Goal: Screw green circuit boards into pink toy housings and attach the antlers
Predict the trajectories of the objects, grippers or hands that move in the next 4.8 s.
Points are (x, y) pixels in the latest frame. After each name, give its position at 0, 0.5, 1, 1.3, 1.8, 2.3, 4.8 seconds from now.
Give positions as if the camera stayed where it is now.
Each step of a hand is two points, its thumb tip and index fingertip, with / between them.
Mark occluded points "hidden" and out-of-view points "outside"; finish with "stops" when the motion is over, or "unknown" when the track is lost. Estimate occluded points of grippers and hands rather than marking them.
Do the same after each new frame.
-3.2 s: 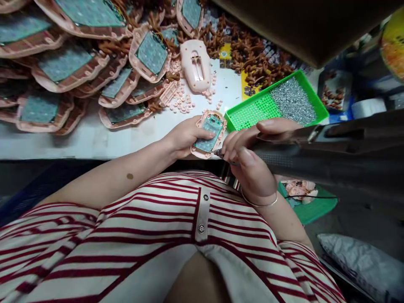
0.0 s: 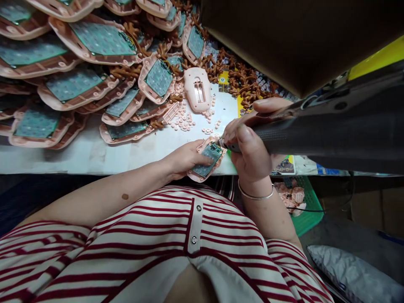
pink toy housing with green circuit board: (207, 160) (206, 159) (213, 169) (217, 174) (217, 176) (203, 171) (199, 171)
grey electric screwdriver: hidden (298, 135) (335, 153) hidden hidden (329, 174) hidden
left hand: (217, 165)/(217, 152) (217, 164)/(218, 152) (198, 173)/(223, 159) (207, 178)/(230, 163) (207, 182)/(229, 168) (213, 178)/(215, 166) (206, 188)/(210, 164)

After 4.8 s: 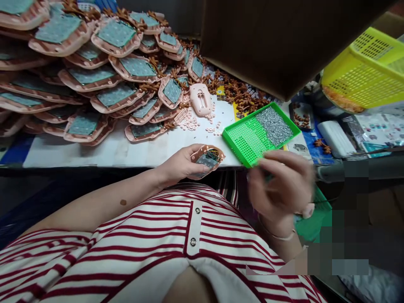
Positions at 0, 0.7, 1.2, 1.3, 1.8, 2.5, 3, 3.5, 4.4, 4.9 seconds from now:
pink toy housing with green circuit board: (207, 157) (192, 161) (187, 166) (187, 167) (186, 163) (174, 119) (196, 148) (192, 148) (186, 150) (186, 149)
brown toy antler: hidden hidden hidden hidden hidden hidden hidden (237, 91) (216, 117) (202, 121)
left hand: (214, 169)/(216, 153) (200, 168)/(205, 151) (196, 172)/(201, 150) (196, 172)/(201, 151) (196, 169)/(197, 149) (188, 115)/(181, 102) (205, 148)/(205, 138) (197, 149)/(205, 141) (194, 150)/(199, 141) (194, 150)/(199, 142)

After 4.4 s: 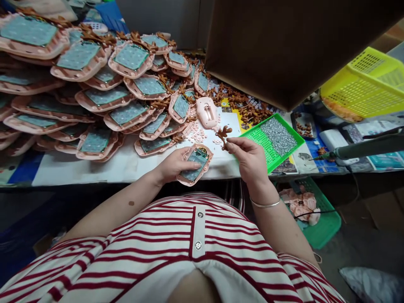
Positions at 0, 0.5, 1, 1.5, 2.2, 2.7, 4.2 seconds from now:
pink toy housing with green circuit board: (194, 165) (195, 164) (196, 163) (197, 163) (196, 167) (196, 167) (158, 73)
brown toy antler: (223, 134) (210, 137) (209, 138) (207, 141) (208, 145) (208, 150) hidden
left hand: (203, 166)/(206, 155) (203, 166)/(207, 156) (204, 166)/(207, 156) (204, 167)/(206, 157) (204, 170)/(207, 163) (203, 171)/(206, 163) (183, 88)/(172, 75)
right hand: (224, 143)/(226, 141) (210, 147)/(213, 145) (212, 147)/(214, 144) (211, 149)/(211, 148) (211, 145)/(211, 140) (208, 148)/(209, 142) (217, 158)/(213, 157)

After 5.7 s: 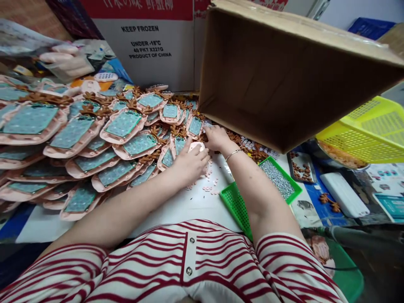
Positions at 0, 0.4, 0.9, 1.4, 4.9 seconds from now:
heap of brown toy antlers: (237, 141) (234, 151) (235, 155) (236, 149) (236, 154)
large open cardboard box: (287, 76) (287, 76) (287, 76) (282, 80) (248, 91)
green basket of pink toy parts: (335, 269) (335, 269) (335, 269) (335, 269) outside
left hand: (205, 165)/(207, 156) (207, 170)/(205, 164) (213, 144)/(215, 127) (268, 68)/(273, 13) (245, 172)/(254, 161)
right hand: (206, 143)/(204, 129) (228, 148)/(224, 139) (216, 151)/(218, 139) (241, 149)/(241, 147) outside

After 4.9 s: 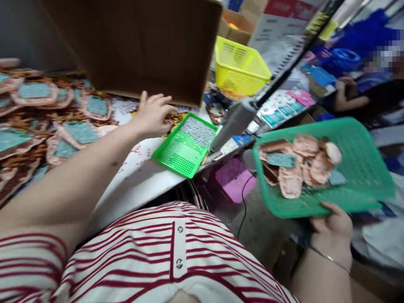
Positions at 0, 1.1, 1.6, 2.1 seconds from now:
green basket of pink toy parts: (322, 167) (301, 219) (138, 118) (146, 102)

